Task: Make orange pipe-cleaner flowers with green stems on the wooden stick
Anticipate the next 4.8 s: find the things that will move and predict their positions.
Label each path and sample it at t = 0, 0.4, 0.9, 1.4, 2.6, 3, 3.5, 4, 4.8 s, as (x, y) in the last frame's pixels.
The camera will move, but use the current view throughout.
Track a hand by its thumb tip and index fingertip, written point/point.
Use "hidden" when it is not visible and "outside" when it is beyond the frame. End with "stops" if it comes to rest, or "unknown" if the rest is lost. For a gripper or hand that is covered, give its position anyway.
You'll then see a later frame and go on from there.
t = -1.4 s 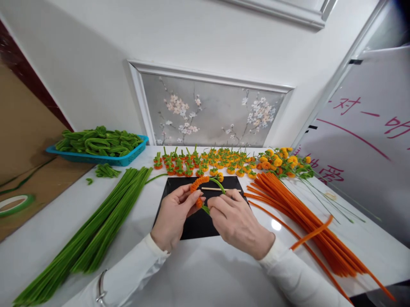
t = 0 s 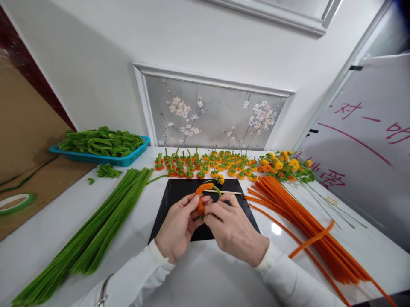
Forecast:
orange pipe-cleaner flower with green stem: (202, 189) (203, 191) (211, 200) (208, 204) (208, 209) (207, 205) (206, 203) (204, 206) (204, 195)
left hand: (200, 198)/(203, 196) (204, 198)/(204, 203) (202, 202)/(206, 192) (206, 205)/(215, 202) (211, 211)/(209, 210) (209, 207)/(208, 203) (208, 203)/(203, 203) (209, 208)/(205, 205) (207, 200)/(210, 198)
right hand: (211, 218)/(207, 224) (210, 215)/(207, 222) (224, 205)/(225, 208) (220, 206)/(225, 210) (221, 213)/(219, 211) (222, 210)/(218, 210) (222, 209)/(217, 209) (217, 215)/(217, 210) (208, 216)/(206, 213)

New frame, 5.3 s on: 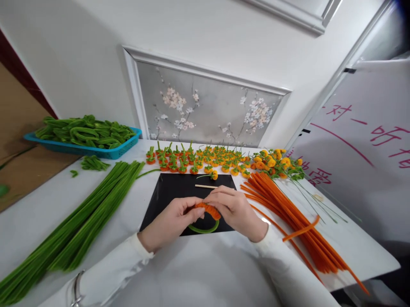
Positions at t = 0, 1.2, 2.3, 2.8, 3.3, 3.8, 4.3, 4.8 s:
orange pipe-cleaner flower with green stem: (209, 210) (200, 206) (190, 208) (196, 206) (201, 201) (202, 206) (207, 204) (202, 202)
left hand: (207, 208)/(208, 217) (199, 204)/(206, 203) (195, 208)/(203, 203) (196, 213)/(205, 191) (196, 208)/(199, 207) (195, 209)/(191, 214) (194, 210)/(203, 209) (200, 204)/(206, 209)
right hand: (214, 200)/(203, 204) (210, 203)/(205, 207) (220, 198)/(219, 205) (208, 212)/(203, 205) (213, 197)/(210, 198) (214, 197)/(209, 194) (222, 190)/(217, 187) (219, 192)/(212, 189)

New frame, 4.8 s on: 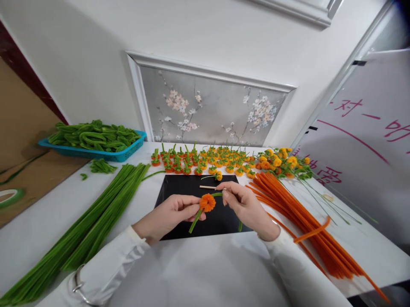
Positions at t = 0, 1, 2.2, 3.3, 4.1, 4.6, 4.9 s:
orange pipe-cleaner flower with green stem: (208, 203) (204, 205) (206, 205) (207, 205) (207, 204) (212, 198) (200, 194)
left hand: (205, 206)/(211, 210) (201, 204)/(204, 203) (203, 203)/(207, 203) (206, 207)/(209, 205) (205, 199)/(211, 196) (197, 191)/(197, 184) (192, 186)/(196, 191)
right hand: (224, 193)/(217, 190) (208, 203)/(207, 203) (211, 201)/(209, 196) (213, 204)/(210, 207) (211, 210)/(206, 197) (218, 205)/(213, 190) (211, 206)/(211, 204)

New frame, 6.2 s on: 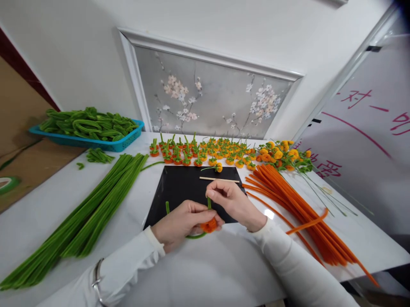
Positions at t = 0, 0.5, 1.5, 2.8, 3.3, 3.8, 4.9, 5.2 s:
orange pipe-cleaner flower with green stem: (209, 224) (213, 231) (202, 198) (205, 201) (201, 187) (204, 192) (200, 194) (200, 200)
left hand: (221, 212)/(223, 226) (221, 212)/(226, 227) (198, 193)/(202, 187) (205, 207)/(210, 191) (200, 190)/(200, 180) (206, 200)/(205, 183) (205, 193)/(203, 195) (203, 192)/(205, 195)
right hand: (206, 192)/(208, 197) (198, 200)/(202, 205) (204, 202)/(204, 202) (213, 194)/(210, 196) (205, 202)/(197, 191) (215, 194)/(205, 191) (210, 198)/(205, 195) (209, 199)/(204, 198)

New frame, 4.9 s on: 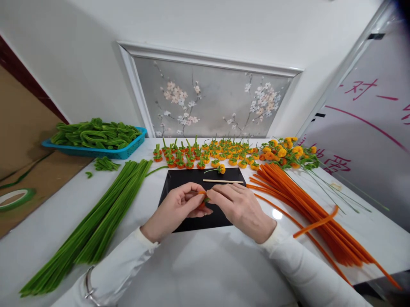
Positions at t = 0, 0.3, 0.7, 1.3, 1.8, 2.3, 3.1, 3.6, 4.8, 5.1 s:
orange pipe-cleaner flower with green stem: (203, 197) (204, 203) (202, 201) (205, 201) (208, 200) (208, 195) (204, 192) (208, 195) (211, 203) (210, 201)
left hand: (208, 196)/(207, 197) (206, 195)/(208, 197) (212, 205)/(211, 199) (204, 203)/(212, 192) (203, 205)/(213, 192) (204, 205)/(211, 185) (204, 197)/(206, 188) (206, 201)/(213, 192) (206, 206)/(206, 189) (204, 206)/(206, 190)
right hand: (214, 200)/(208, 197) (213, 201)/(208, 200) (215, 199)/(209, 201) (224, 193)/(213, 186) (226, 193)/(222, 194) (232, 192)/(231, 197) (218, 205)/(216, 201) (217, 199)/(216, 203) (219, 201)/(212, 204) (219, 199)/(213, 199)

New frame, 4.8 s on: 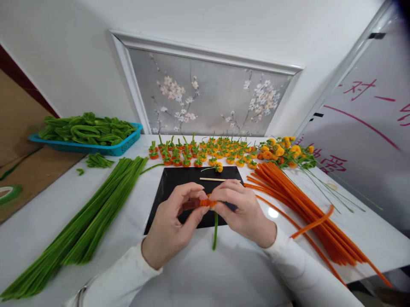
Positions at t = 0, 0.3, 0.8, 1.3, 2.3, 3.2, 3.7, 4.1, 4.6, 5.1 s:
orange pipe-cleaner flower with green stem: (207, 203) (206, 201) (205, 199) (207, 202) (207, 198) (201, 210) (204, 202) (204, 200) (204, 198) (211, 202)
left hand: (202, 206)/(202, 189) (200, 206)/(201, 190) (201, 203)/(202, 191) (201, 207)/(206, 194) (205, 194)/(204, 191) (208, 213)/(211, 221) (209, 205)/(213, 199) (207, 205)/(207, 203) (199, 204)/(207, 202) (206, 204)/(210, 201)
right hand: (215, 201)/(208, 204) (215, 200)/(209, 199) (215, 198)/(207, 201) (210, 201)/(209, 201) (226, 186)/(217, 183) (208, 212)/(205, 215) (211, 203)/(208, 208) (211, 203)/(206, 204) (206, 199)/(205, 200) (216, 200)/(214, 200)

